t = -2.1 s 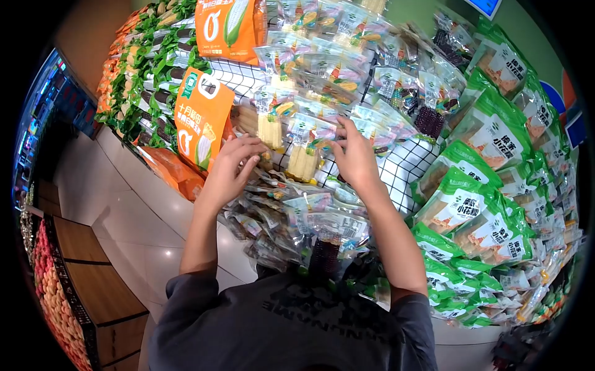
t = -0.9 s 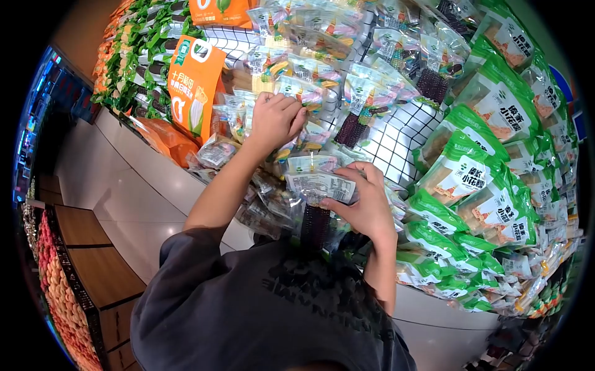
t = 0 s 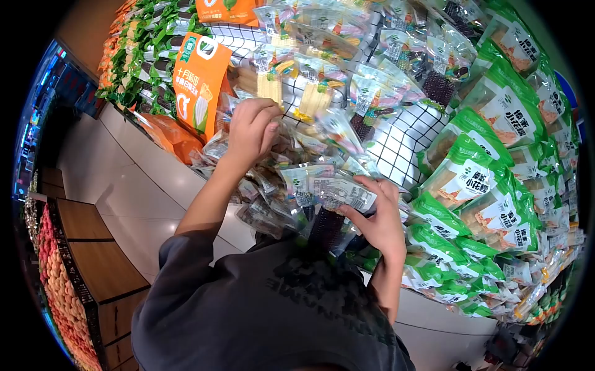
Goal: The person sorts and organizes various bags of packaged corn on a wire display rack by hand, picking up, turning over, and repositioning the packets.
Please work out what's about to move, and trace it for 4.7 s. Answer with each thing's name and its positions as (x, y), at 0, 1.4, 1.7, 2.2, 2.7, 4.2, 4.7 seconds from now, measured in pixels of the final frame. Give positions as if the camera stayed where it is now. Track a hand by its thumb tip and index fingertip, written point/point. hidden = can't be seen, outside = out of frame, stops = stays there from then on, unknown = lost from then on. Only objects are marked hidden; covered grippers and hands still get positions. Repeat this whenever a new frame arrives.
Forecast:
clear packet of yellow corn: (279, 139) (320, 108) (317, 94) (308, 90) (349, 187) (469, 176) (444, 112)
clear packet of purple corn: (333, 213) (334, 213) (333, 213) (336, 210) (330, 221) (330, 221) (359, 220)
left hand: (278, 121)/(278, 111) (314, 97)/(315, 88) (300, 79)/(301, 71) (285, 79)/(287, 72) (276, 162)/(277, 141) (323, 203)/(331, 168) (353, 204)/(370, 191)
right hand: (343, 211)/(358, 180) (349, 209)/(361, 178) (349, 210)/(361, 178) (353, 208)/(378, 166) (340, 185)/(351, 152) (445, 179)/(455, 170) (425, 134)/(433, 125)

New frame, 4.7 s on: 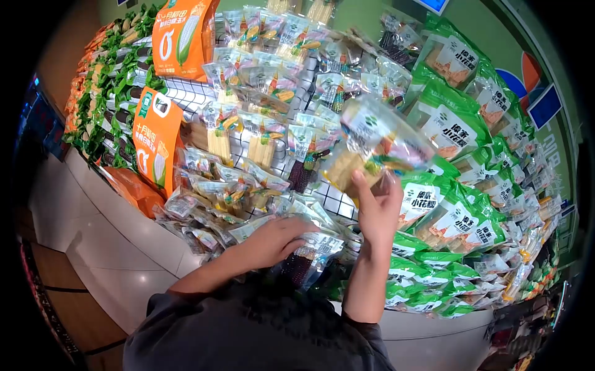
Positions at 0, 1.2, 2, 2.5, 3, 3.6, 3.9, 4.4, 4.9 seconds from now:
clear packet of yellow corn: (374, 148) outside (327, 7) stops
clear packet of purple corn: (305, 258) hidden (318, 221) (378, 209) (397, 215) (369, 171) (370, 157) (363, 164) (347, 157)
left hand: (302, 244)/(315, 230) (288, 240)/(298, 233) (304, 211)/(300, 201) (351, 198)/(365, 155) (301, 248)/(324, 214) (315, 203)/(326, 169) (312, 205)/(316, 171) (328, 200)/(342, 167) (333, 182)/(332, 156)
right hand: (355, 173)/(364, 162) outside (362, 244)/(378, 190) (384, 219)/(388, 212) (398, 229)/(411, 222) (371, 181)/(383, 176) (374, 171)/(384, 168) (363, 180)/(370, 175) (351, 180)/(367, 168)

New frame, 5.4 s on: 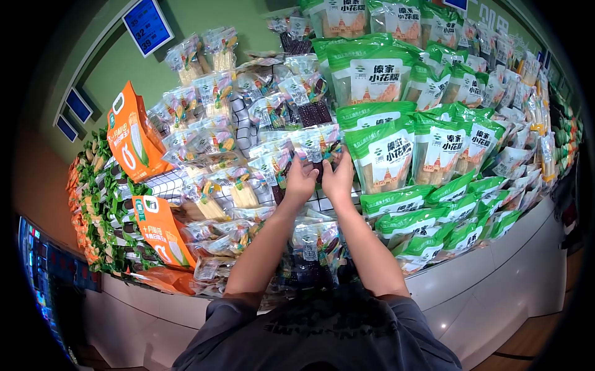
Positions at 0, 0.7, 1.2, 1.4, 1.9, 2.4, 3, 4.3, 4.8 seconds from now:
clear packet of purple corn: (317, 151) (328, 147) (316, 146) (315, 146) (313, 149) (313, 149) hidden hidden hidden
clear packet of purple corn: (314, 249) (314, 249) (314, 249) (314, 249) (314, 249) (310, 240) (313, 171) (323, 153) (322, 151)
left hand: (317, 171)/(307, 155) (323, 169)/(301, 147) (320, 169)/(298, 148) (322, 170)/(304, 148) (302, 179)/(304, 158) (305, 245)/(295, 213) (315, 189)/(306, 170) (277, 146)/(280, 130) (266, 135)/(269, 133)
right hand: (325, 161)/(343, 145) (331, 156)/(346, 150) (329, 148)/(330, 148) (327, 150)/(332, 144) (318, 203)/(315, 192) (320, 240)/(320, 226) (323, 179)/(354, 144) (322, 163)/(347, 152) (324, 169)/(346, 143)

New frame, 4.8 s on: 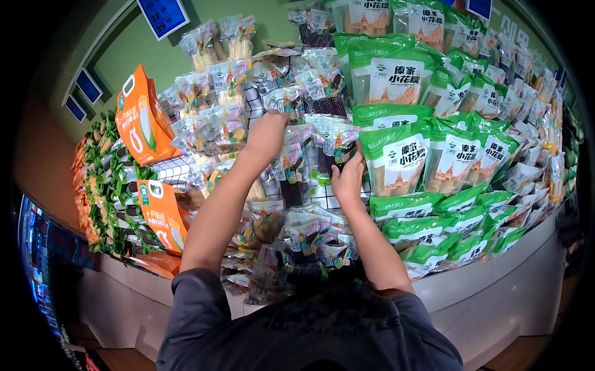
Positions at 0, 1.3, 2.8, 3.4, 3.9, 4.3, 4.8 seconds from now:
clear packet of purple corn: (336, 148) (330, 146) (328, 136) stops
clear packet of purple corn: (305, 234) (305, 234) (300, 240) (311, 210) (332, 180) (330, 171) (335, 170)
left hand: (279, 127)/(282, 125) (279, 126)/(283, 119) (290, 240)/(299, 222) (298, 201)/(298, 195) (317, 175)/(319, 169) (305, 181)/(307, 164) (301, 222)/(296, 199)
right hand: (335, 167)/(360, 143) (328, 171)/(351, 145) (314, 229)/(314, 224) (323, 220)/(326, 196) (341, 179)/(347, 162) (339, 187)/(346, 159) (331, 199)/(328, 184)

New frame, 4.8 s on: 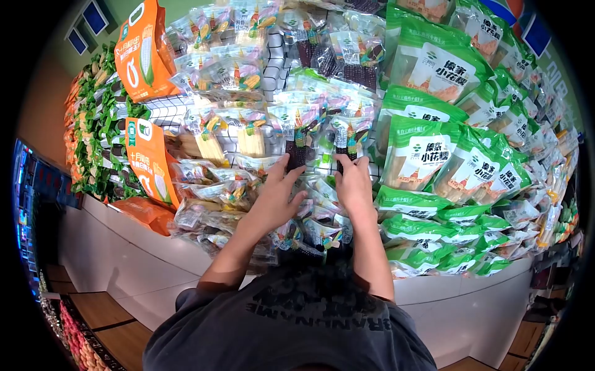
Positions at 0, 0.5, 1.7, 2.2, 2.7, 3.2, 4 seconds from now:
clear packet of purple corn: (349, 145) (346, 141) (336, 148) stops
clear packet of purple corn: (324, 237) (324, 237) (324, 237) (324, 237) (324, 237) (304, 240) (344, 196)
left hand: (301, 193)/(301, 167) (312, 202)/(315, 174) (314, 207)/(317, 177) (311, 209)/(314, 178) (287, 233)/(295, 213) (292, 234)/(295, 226) (325, 58)/(307, 42)
right hand: (338, 175)/(338, 157) (328, 170)/(332, 149) (302, 77)/(302, 74) (303, 77)/(303, 58) (324, 224)/(322, 203) (307, 254)/(304, 218) (334, 215)/(329, 197)

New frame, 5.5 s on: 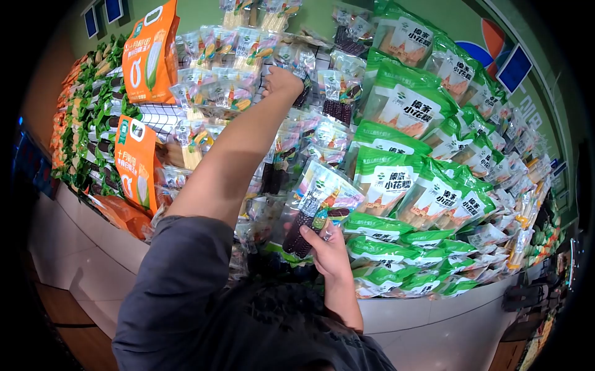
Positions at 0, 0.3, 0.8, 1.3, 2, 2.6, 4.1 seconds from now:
clear packet of purple corn: (314, 213) (317, 208) (357, 90) (327, 64) (303, 74) (302, 80) (302, 82)
left hand: (289, 77)/(273, 73) (293, 74)/(289, 73) (286, 73)/(279, 73) (284, 66)/(280, 63) (298, 64)/(302, 67) (288, 55)/(293, 58) (297, 82)/(299, 55)
right hand: (301, 229)/(297, 215) (301, 224)/(297, 210) (337, 112)/(350, 111) (315, 74)/(325, 72) (296, 88)/(315, 77) (295, 102)/(321, 83) (352, 73)/(354, 66)

